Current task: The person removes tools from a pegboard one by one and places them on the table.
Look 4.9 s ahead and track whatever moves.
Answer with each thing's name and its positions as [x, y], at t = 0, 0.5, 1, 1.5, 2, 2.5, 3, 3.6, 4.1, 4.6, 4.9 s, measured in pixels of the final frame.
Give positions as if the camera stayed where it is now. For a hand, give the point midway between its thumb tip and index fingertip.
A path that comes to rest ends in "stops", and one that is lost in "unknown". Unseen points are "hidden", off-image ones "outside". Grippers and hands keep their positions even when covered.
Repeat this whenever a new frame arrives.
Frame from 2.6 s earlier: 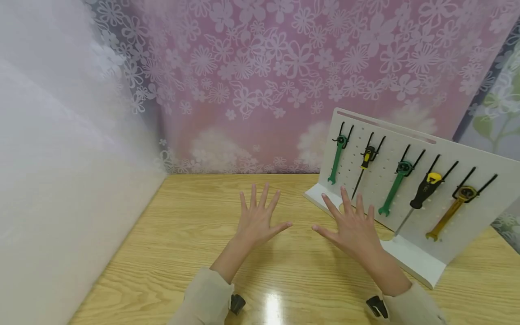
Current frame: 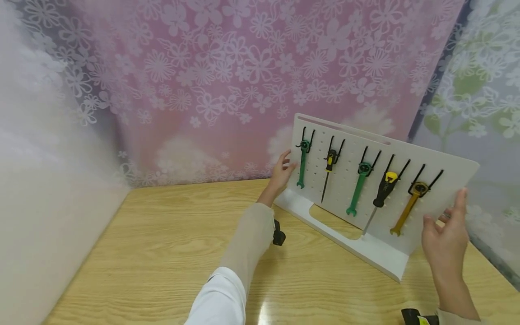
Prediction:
white pegboard stand: [366, 190] [357, 190] [345, 190] [337, 190] [326, 192] [313, 193] [298, 194] [282, 196] [269, 198] [257, 200] [251, 200]
left hand: [299, 155] [287, 160] [274, 165] [265, 170] [255, 177] [242, 182] [228, 187] [214, 191] [201, 194] [189, 196] [184, 198]
right hand: [450, 202] [439, 194] [427, 185] [414, 180] [402, 177] [388, 176] [371, 176] [356, 177] [344, 178] [332, 179] [326, 180]

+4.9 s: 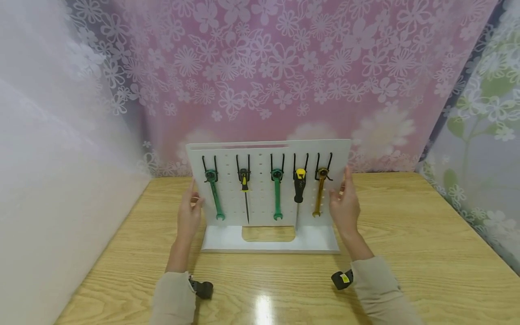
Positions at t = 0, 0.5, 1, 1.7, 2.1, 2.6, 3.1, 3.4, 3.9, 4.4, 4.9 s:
white pegboard stand: [270, 193] [261, 194] [253, 195] [242, 195] [237, 195] stops
green combination wrench: [215, 195] [215, 195] [215, 195] [215, 195] [215, 195] [215, 195] [215, 195] [215, 195] [215, 195] [182, 202] [184, 205]
left hand: [205, 188] [196, 189] [188, 190] [177, 191] [174, 191] [174, 192] [173, 191] [180, 191] [187, 193] [189, 195] [190, 197]
right hand: [344, 177] [334, 177] [326, 177] [314, 177] [310, 178] [313, 177] [271, 192] [217, 218] [201, 218] [201, 222] [200, 228]

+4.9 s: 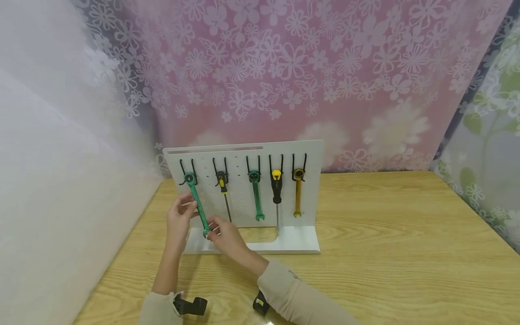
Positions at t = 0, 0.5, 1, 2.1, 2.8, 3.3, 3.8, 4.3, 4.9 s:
green combination wrench: [199, 206] [196, 208] [193, 211] [208, 215] [259, 214] [289, 215] [315, 218] [335, 219] [337, 222]
left hand: [201, 197] [199, 200] [197, 203] [209, 208] [260, 204] [290, 205] [317, 207] [337, 209] [339, 213]
right hand: [212, 228] [211, 232] [210, 236] [221, 245] [266, 241] [293, 240] [320, 240] [338, 240] [343, 239]

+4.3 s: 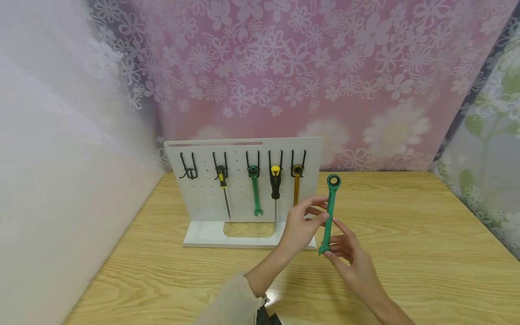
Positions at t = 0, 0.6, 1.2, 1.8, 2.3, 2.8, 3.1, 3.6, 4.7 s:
green combination wrench: [330, 215] [332, 218] [328, 226] [325, 232] [325, 236] [324, 239] stops
left hand: [334, 206] [336, 210] [332, 218] [329, 224] [328, 227] [329, 231] stops
right hand: [334, 237] [339, 236] [336, 243] [334, 247] [334, 250] [333, 253] stops

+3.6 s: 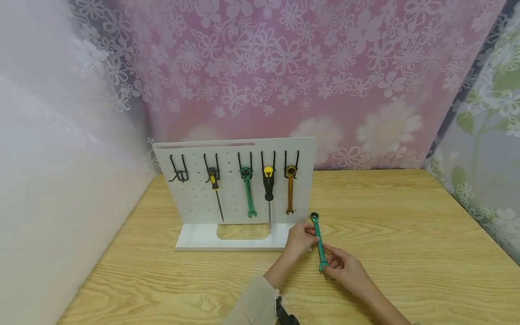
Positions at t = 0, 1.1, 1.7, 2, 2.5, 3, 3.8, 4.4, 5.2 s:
left hand: [323, 234] [321, 233] [321, 233] [322, 231] [321, 228] [304, 222] [221, 197] [218, 187] [221, 186]
right hand: [328, 255] [328, 257] [328, 253] [332, 251] [332, 246] [322, 237] [258, 217] [231, 212] [229, 221]

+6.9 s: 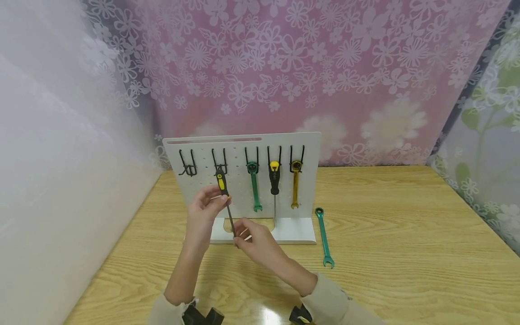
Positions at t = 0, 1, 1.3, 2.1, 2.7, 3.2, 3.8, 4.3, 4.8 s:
small black and yellow screwdriver: [227, 202] [276, 209] [295, 212] [328, 217] [335, 220] [336, 225] [333, 229] stops
left hand: [230, 192] [280, 195] [300, 198] [332, 202] [337, 204] [338, 209] [335, 214] stops
right hand: [239, 236] [285, 241] [299, 243] [331, 244] [338, 243] stops

